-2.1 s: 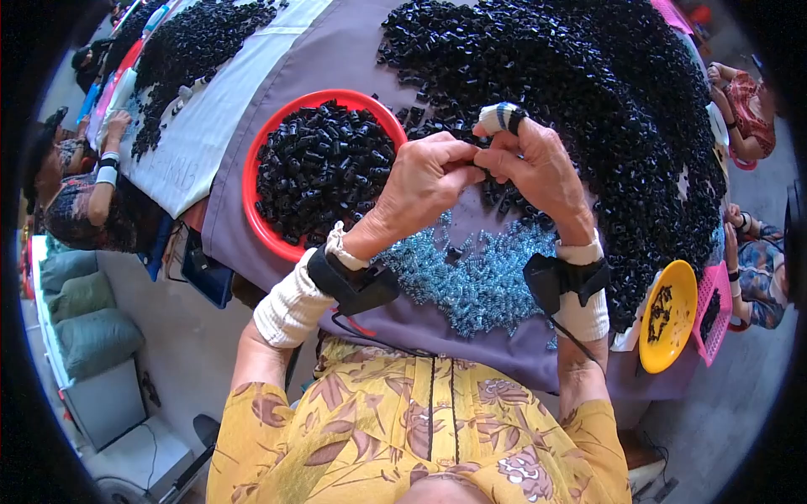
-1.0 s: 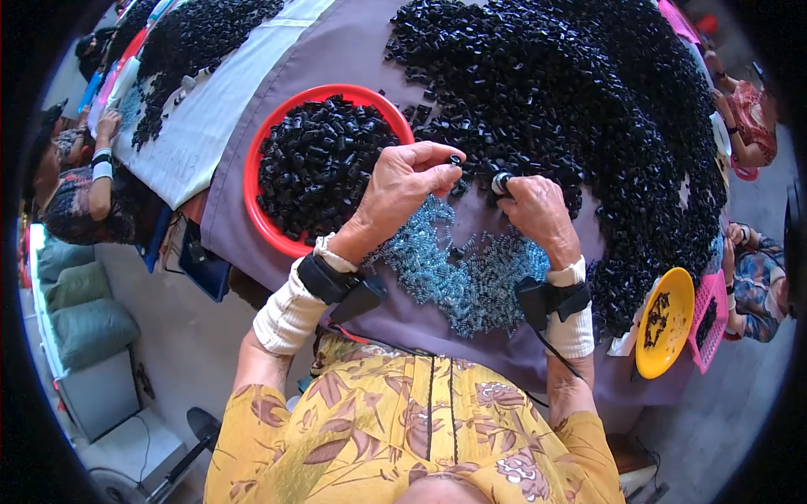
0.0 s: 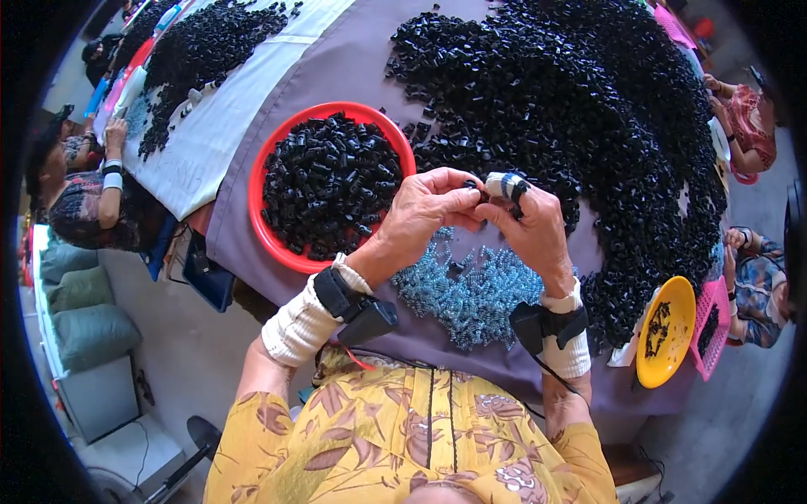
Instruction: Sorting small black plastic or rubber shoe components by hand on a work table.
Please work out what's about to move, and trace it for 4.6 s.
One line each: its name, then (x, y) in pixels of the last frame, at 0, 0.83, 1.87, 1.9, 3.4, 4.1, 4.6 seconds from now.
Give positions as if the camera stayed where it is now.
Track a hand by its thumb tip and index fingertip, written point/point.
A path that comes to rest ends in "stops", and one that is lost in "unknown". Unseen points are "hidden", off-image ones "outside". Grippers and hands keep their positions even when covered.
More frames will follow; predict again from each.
left hand: (473, 191)/(479, 185) (474, 188)/(479, 178) (470, 201)/(480, 184) (470, 201)/(480, 184) (464, 200)/(476, 184) (464, 199)/(473, 187) (468, 189)/(478, 205)

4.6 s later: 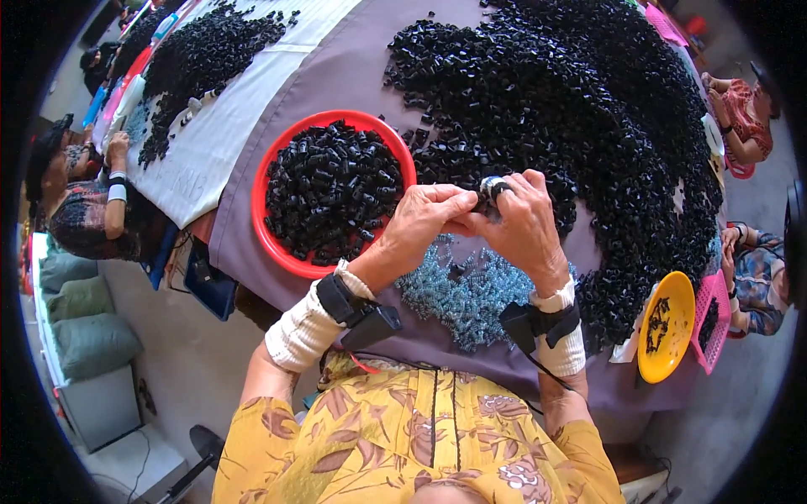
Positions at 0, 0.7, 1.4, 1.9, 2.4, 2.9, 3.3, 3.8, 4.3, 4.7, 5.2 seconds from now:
small black plastic piece: hidden hidden hidden (475, 210) (437, 180) (441, 190) (454, 203) (474, 206) (469, 193) (478, 198) (477, 179)
left hand: (469, 193)/(479, 208) (472, 220)/(478, 240) (323, 186)/(348, 200) (469, 214)/(474, 205) (432, 181)/(440, 176) (433, 190)/(439, 186) (452, 205)/(456, 201) (476, 214)/(480, 207) (471, 200)/(475, 191) (479, 208)/(482, 189) (471, 190)/(477, 174)
right hand: (469, 214)/(494, 208) (461, 232)/(486, 229) (491, 214)/(508, 211) (483, 217)/(496, 217) (479, 205)/(488, 206) (472, 206)/(483, 209) (471, 211)/(480, 214) (486, 221)/(493, 217) (484, 214)/(491, 205) (495, 198)/(500, 192) (483, 176)/(499, 178)

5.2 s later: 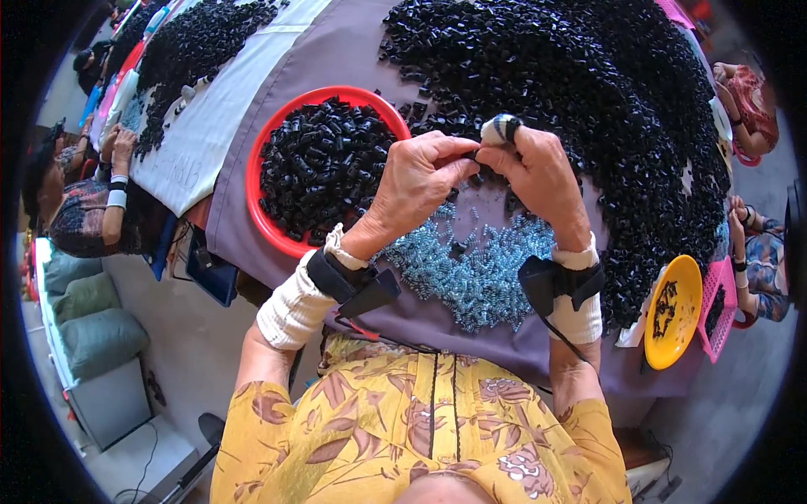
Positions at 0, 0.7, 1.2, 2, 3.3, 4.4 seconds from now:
small black plastic piece: (475, 152) (441, 146) (448, 152) (460, 164) (480, 164) (483, 169)
left hand: (469, 164)/(476, 148) (440, 154)/(445, 143) (448, 160)/(452, 150) (462, 172)/(466, 164) (484, 173)/(487, 160) (483, 178)/(487, 163)
right hand: (481, 149)/(498, 151) (491, 177)/(501, 180) (492, 171)/(500, 172) (490, 182)/(497, 178) (497, 172)/(503, 159) (497, 176)/(509, 171)

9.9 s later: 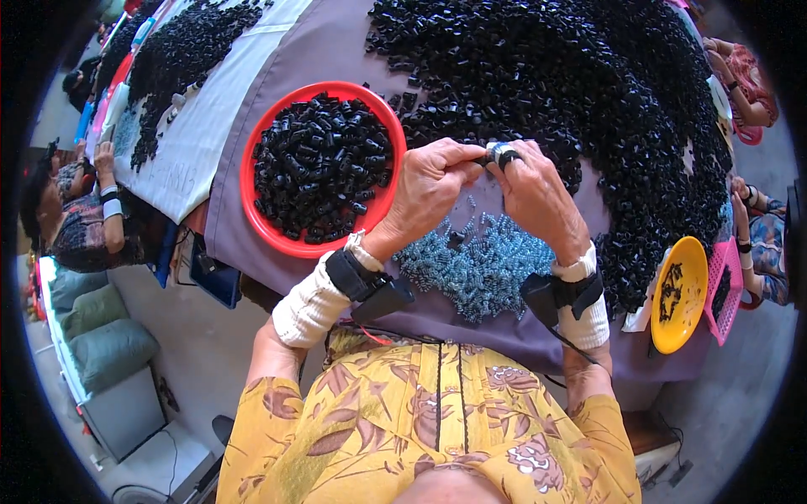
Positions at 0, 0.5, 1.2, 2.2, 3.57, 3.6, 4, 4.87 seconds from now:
round red plastic plate: (323, 169) (323, 169) (323, 169) (323, 169) (331, 154) (330, 155) (326, 159) (244, 199)
left hand: (472, 167)/(483, 153) (477, 150)/(484, 141) (471, 158)/(482, 169) (312, 158)/(317, 151) (255, 170)/(254, 172) (256, 171)/(255, 172) (249, 182)/(248, 185) (181, 239)/(188, 229)
right hand: (497, 168)/(498, 160) (481, 162)/(504, 155) (467, 172)/(492, 171) (398, 331)/(395, 321) (446, 349)/(460, 340) (445, 348)/(458, 340) (416, 357)/(391, 338) (361, 372)/(369, 363)

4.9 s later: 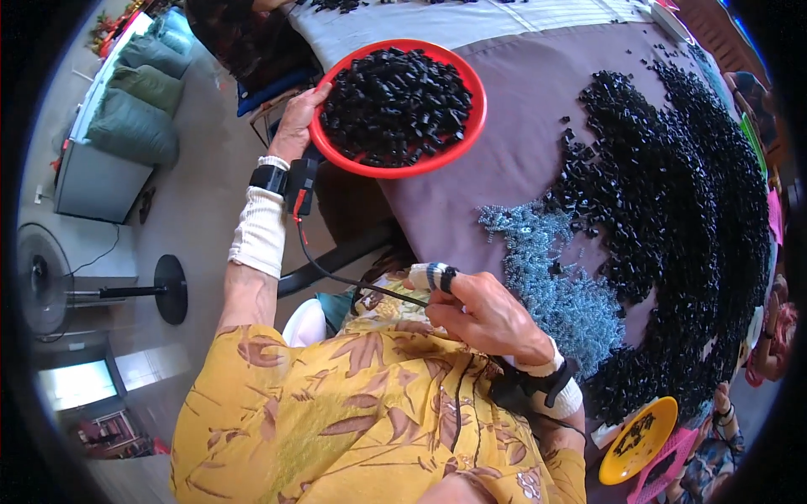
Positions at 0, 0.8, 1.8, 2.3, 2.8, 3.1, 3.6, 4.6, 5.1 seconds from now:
round red plastic plate: (397, 108) (289, 159) (330, 186) (331, 182) (333, 174) (327, 173) (311, 174) (469, 115) (540, 144)
left hand: (326, 85)/(337, 85) (235, 163)/(240, 164) (294, 169)/(294, 169) (306, 154)/(304, 146) (303, 143)/(308, 132) (293, 143)/(300, 136) (278, 142)/(283, 137) (410, 84)/(413, 75) (494, 96)/(498, 87)
right hand: (435, 308)/(445, 307) (367, 315)/(380, 309) (383, 319)/(389, 312) (386, 321)/(394, 311) (390, 321)/(401, 314) (395, 320)/(397, 311) (397, 320)/(401, 311) (418, 317)/(425, 315) (432, 313)/(439, 313)

